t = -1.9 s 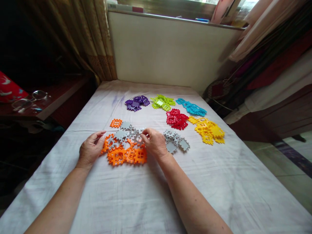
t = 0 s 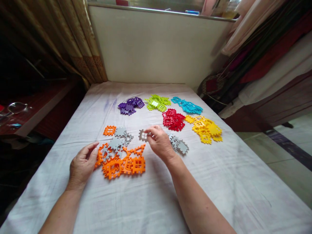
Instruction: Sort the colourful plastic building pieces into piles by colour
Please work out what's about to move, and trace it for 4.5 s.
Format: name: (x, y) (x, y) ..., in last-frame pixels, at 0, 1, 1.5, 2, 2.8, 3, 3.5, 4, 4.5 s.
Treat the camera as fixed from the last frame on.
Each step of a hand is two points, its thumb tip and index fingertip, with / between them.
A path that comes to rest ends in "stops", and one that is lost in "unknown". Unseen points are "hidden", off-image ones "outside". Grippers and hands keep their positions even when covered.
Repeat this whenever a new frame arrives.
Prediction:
grey window square piece: (144, 135) (169, 145) stops
grey triangle piece: (107, 153) (107, 153) (107, 153) (106, 150) (105, 152) (107, 153) (125, 163) (127, 165) (177, 138)
left hand: (97, 148)/(98, 144) (104, 151)/(105, 144) (107, 158)/(105, 148) (107, 157)/(104, 152) (103, 156)/(100, 154) (105, 155)/(103, 154) (122, 162)/(122, 161) (125, 163)/(125, 161) (114, 157)/(115, 153)
right hand: (150, 137)/(143, 134) (172, 137)/(169, 138) (168, 137)/(165, 138) (166, 138)/(164, 138) (163, 138)/(161, 139) (158, 142)/(156, 144) (136, 159)/(133, 157) (132, 160)/(131, 163) (179, 135)/(177, 137)

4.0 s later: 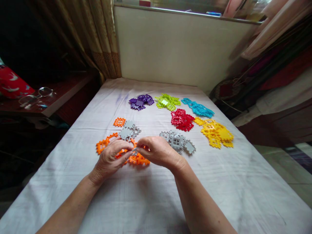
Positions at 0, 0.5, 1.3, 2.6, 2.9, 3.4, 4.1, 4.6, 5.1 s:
grey triangle piece: (135, 151) (186, 134) hidden hidden hidden hidden hidden hidden hidden
grey triangle piece: hidden hidden (128, 143) (162, 152) (164, 151) (163, 151) (163, 151) (163, 151) hidden
grey solid square piece: (125, 133) (125, 133) (125, 133) (125, 133) (125, 133) (125, 133) (124, 131) (160, 144) (164, 147)
left hand: (132, 151)/(132, 150) (122, 145)/(122, 142) (126, 145)/(126, 138) (159, 145)/(158, 145) (162, 144)/(158, 144) (148, 150)/(147, 150) (124, 135)/(121, 126) (159, 141)/(156, 137) (160, 142)/(162, 140)
right hand: (139, 150)/(137, 153) (187, 132)/(184, 135) (197, 140)/(192, 138) (196, 138)/(190, 136) stops

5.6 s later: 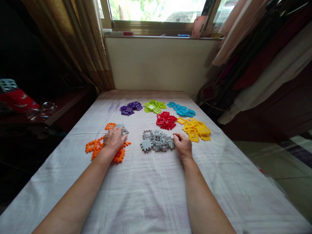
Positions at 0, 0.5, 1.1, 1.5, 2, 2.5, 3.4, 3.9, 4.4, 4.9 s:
grey triangle piece: (125, 132) (138, 132) (147, 133) hidden hidden hidden hidden hidden hidden hidden
grey solid square piece: (119, 127) (119, 127) (119, 127) (120, 127) (138, 130) (153, 139) (135, 122) hidden hidden hidden
orange patterned square piece: (110, 126) (110, 126) (110, 126) (110, 126) (110, 126) (110, 126) (110, 126) (110, 128) (115, 142) (128, 140)
orange window square piece: (117, 156) (117, 156) (117, 156) (117, 156) (117, 156) (117, 156) (117, 156) (117, 156) (119, 157) (122, 162)
left hand: (126, 135)/(123, 132) (136, 136)/(135, 133) (145, 136)/(144, 134) (121, 131)/(121, 125) (140, 134)/(139, 126) (149, 153)/(146, 135) (131, 131)/(133, 126) (110, 130)/(110, 126) (105, 139)/(108, 135) (104, 139)/(108, 137)
right hand: (175, 135)/(172, 135) (174, 135)/(172, 135) (174, 135)/(172, 135) (175, 135)/(172, 134) (174, 135)/(172, 134) (159, 146)/(166, 131) (134, 131)/(140, 120) (134, 126)/(138, 117) (121, 162)/(121, 149) (140, 150)/(140, 141)

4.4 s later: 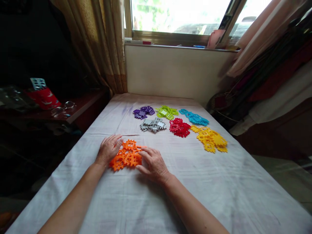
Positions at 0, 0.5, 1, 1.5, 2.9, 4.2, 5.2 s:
orange patterned square piece: (130, 144) (142, 144) (142, 144) (142, 144) (143, 144) (169, 147) hidden
small orange piece: hidden (156, 150) (168, 148) (173, 148) (173, 148) hidden hidden
orange triangle piece: (149, 145) (149, 145) (149, 145) (152, 144) (169, 145) hidden hidden
orange window square piece: (135, 160) (139, 166) (139, 166) (139, 166) (139, 166) (139, 166) (167, 148)
left hand: (122, 140)/(123, 137) (122, 140)/(124, 139) (105, 132)/(110, 134) (110, 133)/(114, 136) (117, 135)/(118, 137) stops
right hand: (137, 166)/(137, 153) (157, 155)/(157, 146) (164, 150)/(164, 143) (153, 152)/(152, 147) (143, 148)/(144, 142) (167, 152)/(166, 147) (165, 153)/(168, 149)

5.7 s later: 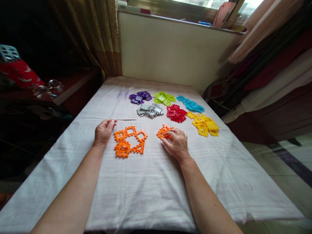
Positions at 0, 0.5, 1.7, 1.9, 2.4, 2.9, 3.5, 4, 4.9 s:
orange triangle piece: (139, 148) (138, 149) (169, 133) (168, 133) hidden hidden hidden hidden hidden
orange square frame piece: (141, 136) (141, 136) (141, 136) (141, 136) (140, 139) (163, 135) stops
orange arched square piece: (122, 149) (122, 149) (122, 149) (122, 149) (122, 149) (122, 149) (122, 149) (125, 147) (154, 133)
right hand: (162, 137)/(164, 136) (139, 155)/(141, 149) (167, 134)/(168, 134) (165, 134)/(165, 134) (142, 144)/(142, 142) (168, 131)/(167, 133) (134, 153)/(134, 145) (129, 154)/(129, 150) (150, 133)/(149, 132)

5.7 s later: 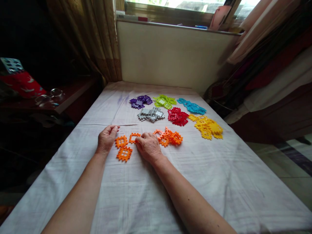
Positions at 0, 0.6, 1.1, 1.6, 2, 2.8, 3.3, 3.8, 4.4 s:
orange square frame piece: (135, 138) (164, 132) (164, 134) hidden hidden hidden hidden hidden hidden
orange window square piece: (124, 154) (124, 154) (124, 154) (133, 148) (165, 135) (164, 135) hidden hidden hidden
orange patterned square piece: (121, 142) (121, 142) (121, 142) (121, 142) (121, 142) (138, 148) (164, 133) hidden hidden
left hand: (118, 127)/(119, 127) (117, 127)/(119, 127) (117, 128)/(119, 127) (117, 127)/(119, 127) (120, 128)/(121, 128) (107, 123)/(114, 124) (108, 123)/(114, 124) (108, 124)/(114, 124) (103, 125)/(109, 123)
right hand: (136, 142)/(136, 142) (161, 137)/(163, 136) (131, 154)/(134, 146) (132, 155)/(138, 143) (162, 135)/(169, 130) (137, 152)/(138, 143) (162, 134)/(166, 129) (159, 135)/(158, 130) (167, 135)/(166, 129)

